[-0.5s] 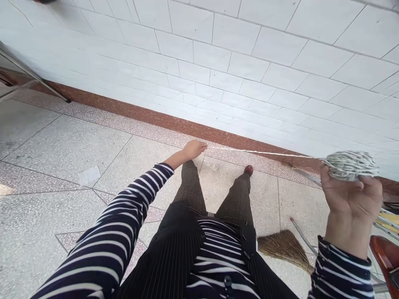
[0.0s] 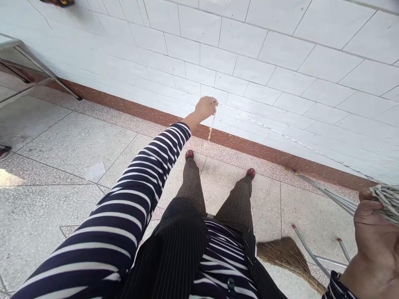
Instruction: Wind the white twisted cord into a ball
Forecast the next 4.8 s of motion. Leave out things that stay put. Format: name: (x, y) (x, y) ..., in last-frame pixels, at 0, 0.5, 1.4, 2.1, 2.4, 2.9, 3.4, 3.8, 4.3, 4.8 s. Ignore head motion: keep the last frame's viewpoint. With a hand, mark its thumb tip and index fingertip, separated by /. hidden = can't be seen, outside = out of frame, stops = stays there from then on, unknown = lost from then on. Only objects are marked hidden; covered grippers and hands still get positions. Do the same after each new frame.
ball of white twisted cord: (388, 201) (378, 196) (263, 170) (312, 187) (258, 169) (260, 162) (232, 189) (252, 186) (348, 230) (281, 179)
left hand: (216, 103)/(217, 108) (241, 30)/(249, 41) (252, 176)/(254, 179) (214, 150)/(217, 150) (252, 176)/(259, 169) (232, 188)/(227, 195) (228, 172)/(228, 175) (221, 176)/(223, 180) (217, 139)/(219, 141) (233, 156)/(238, 151)

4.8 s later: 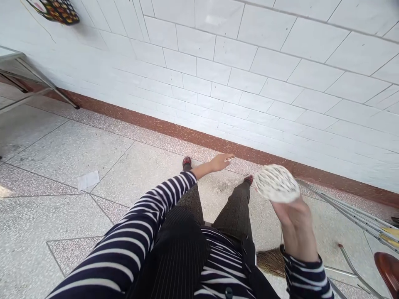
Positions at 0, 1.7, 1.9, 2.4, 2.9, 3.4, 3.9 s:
ball of white twisted cord: (277, 184) (256, 168) (249, 158) (241, 166) (229, 192) (234, 198) (253, 194)
left hand: (230, 162)/(235, 157) (231, 168)/(234, 165) (240, 175)/(242, 177) (231, 177)/(227, 183) (226, 176)/(225, 179) (219, 189)/(222, 193) (216, 181)/(218, 182)
right hand: (275, 197)/(273, 173) (257, 179)/(257, 158) (250, 167)/(253, 150) (236, 174)/(241, 160) (233, 200)/(230, 183) (238, 208)/(236, 185) (257, 201)/(257, 184)

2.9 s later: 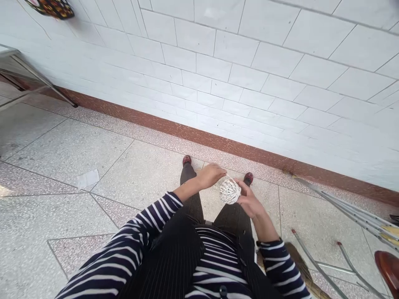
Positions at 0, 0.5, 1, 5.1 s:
ball of white twisted cord: (229, 191) (234, 197) (253, 194) hidden
left hand: (226, 175)/(225, 178) (219, 188)/(222, 192) (216, 181)/(218, 182) (185, 154)/(183, 158)
right hand: (233, 200)/(230, 182) (238, 208)/(237, 184) (257, 200)/(258, 184) unknown

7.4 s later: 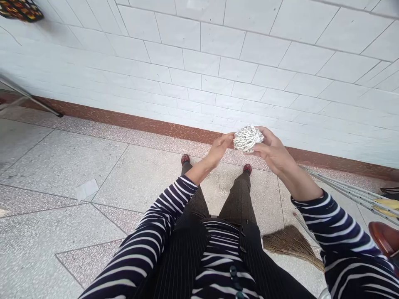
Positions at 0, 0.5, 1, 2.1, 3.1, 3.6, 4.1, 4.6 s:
ball of white twisted cord: (248, 139) (246, 145) (228, 178) (278, 155) (346, 135) (243, 144) (251, 142) (233, 182)
left hand: (232, 139)/(238, 136) (233, 176)/(230, 184) (226, 168)/(225, 172) (223, 165)/(223, 170) (210, 171)/(212, 174) (232, 158)/(236, 150) (228, 174)/(225, 181) (223, 166)/(219, 173)
right hand: (249, 146)/(251, 130) (241, 153)/(249, 142) (231, 183)/(226, 171) (281, 168)/(288, 146) (374, 154)/outside (245, 153)/(248, 132) (245, 150)/(254, 138) (240, 187)/(232, 171)

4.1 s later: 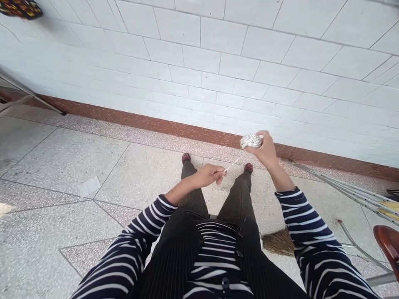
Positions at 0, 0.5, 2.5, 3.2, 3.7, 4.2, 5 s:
ball of white twisted cord: (251, 141) (232, 182) (307, 160) (257, 145) (244, 149) (260, 141) (245, 166)
left hand: (226, 174)/(223, 182) (222, 165)/(218, 173) (222, 154)/(224, 154) (228, 171)/(227, 176) (242, 156)/(243, 148) (225, 179)/(218, 186) (230, 165)/(229, 171)
right hand: (244, 150)/(254, 137) (238, 188)/(231, 171) unknown

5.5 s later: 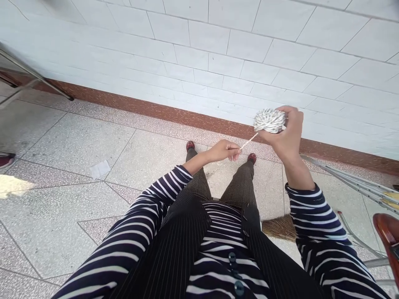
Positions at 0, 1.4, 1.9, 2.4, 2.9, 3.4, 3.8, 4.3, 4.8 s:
ball of white twisted cord: (270, 120) (268, 148) (287, 140) (310, 128) (368, 112) (365, 84) (263, 107) (296, 97) (334, 62)
left hand: (243, 152)/(238, 159) (228, 160)/(229, 163) (208, 128)/(211, 130) (208, 124)/(211, 126) (195, 127)/(196, 132) (211, 136)/(213, 135) (252, 128)/(257, 127) (233, 158)/(232, 164) (228, 159)/(230, 164)
right hand: (257, 134)/(273, 113) (275, 151)/(269, 138) (296, 144)/(291, 130) (320, 132)/(318, 116) (384, 118)/(386, 103) (383, 82)/(395, 61) (266, 109)/(268, 95) (293, 100)/(304, 93) (330, 67)/(343, 59)

